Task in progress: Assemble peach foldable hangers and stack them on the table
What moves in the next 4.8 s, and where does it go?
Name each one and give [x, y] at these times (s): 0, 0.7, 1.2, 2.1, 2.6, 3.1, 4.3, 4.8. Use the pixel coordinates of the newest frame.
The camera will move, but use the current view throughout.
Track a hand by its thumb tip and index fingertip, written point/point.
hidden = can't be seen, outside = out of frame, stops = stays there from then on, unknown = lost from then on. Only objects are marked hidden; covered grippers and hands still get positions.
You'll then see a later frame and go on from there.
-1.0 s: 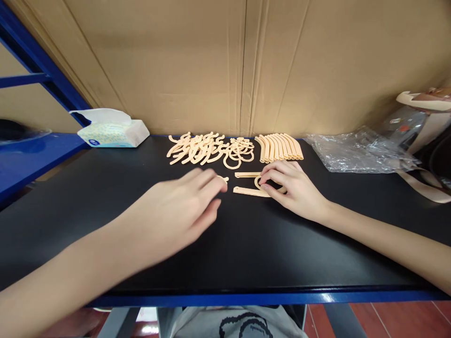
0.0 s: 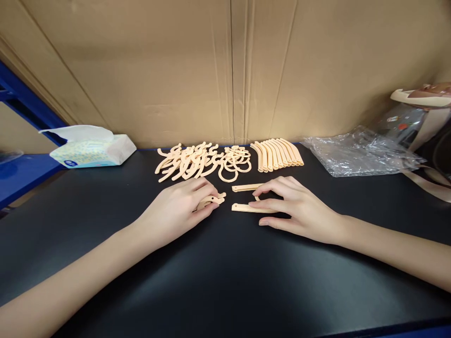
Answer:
peach curved hanger extension piece: [209, 200] [208, 202] [213, 206] [219, 213] [222, 216] [227, 219] [228, 214] [229, 215]
left hand: [217, 202]/[215, 201] [216, 202]/[213, 203] [220, 206]/[216, 208] [231, 215]/[224, 213] [227, 215]/[217, 226] [232, 220]/[224, 232] [249, 218]/[222, 222] [251, 222]/[223, 225]
right hand: [264, 221]/[250, 209] [263, 211]/[257, 210] [265, 208]/[262, 209] [269, 214]/[266, 216] [268, 217]/[266, 220] [265, 224]/[262, 223] [264, 218]/[268, 218] [264, 217]/[269, 218]

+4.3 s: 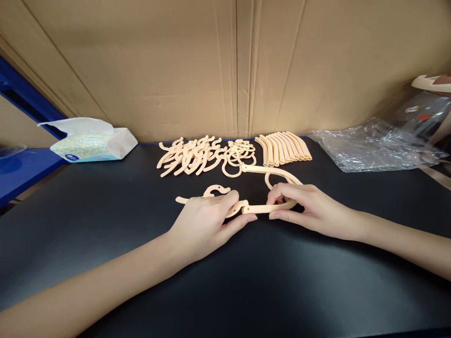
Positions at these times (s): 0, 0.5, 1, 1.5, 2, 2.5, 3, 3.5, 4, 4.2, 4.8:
peach folding hanger body with hook: [273, 191] [272, 191] [273, 192] [273, 192] [271, 196] [272, 196] [271, 199] [273, 203] [276, 206] [277, 207] [279, 201]
peach curved hanger extension piece: [233, 210] [234, 212] [235, 212] [236, 213] [235, 217] [236, 220] [236, 225] [235, 231] [235, 237] [239, 239] [259, 209]
left hand: [255, 214]/[227, 218] [258, 219]/[227, 222] [258, 218]/[227, 221] [255, 217]/[228, 220] [250, 214]/[227, 216] [255, 224]/[229, 218] [251, 223]/[233, 221] [251, 222]/[233, 222] [254, 245]/[235, 233] [236, 243]/[235, 243] [235, 230]/[248, 238]
right hand: [271, 215]/[275, 215] [271, 214]/[277, 215] [272, 215]/[278, 215] [273, 217]/[274, 215] [273, 219]/[275, 217] [273, 219]/[277, 218] [275, 223]/[276, 220] [278, 191]/[277, 198] [273, 196]/[266, 198] [273, 192]/[265, 195] [278, 183]/[264, 180]

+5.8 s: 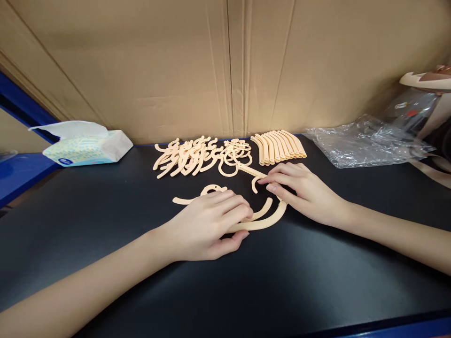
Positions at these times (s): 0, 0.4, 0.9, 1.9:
peach folding hanger body with hook: [270, 198] [269, 197] [267, 206] [248, 213]
left hand: [245, 230]/[248, 224] [241, 222]/[250, 222] [237, 204]/[236, 200] [240, 205]/[241, 204]
right hand: [269, 187]/[258, 186] [269, 189]/[258, 188] [270, 200]/[255, 200] [268, 227]/[262, 222]

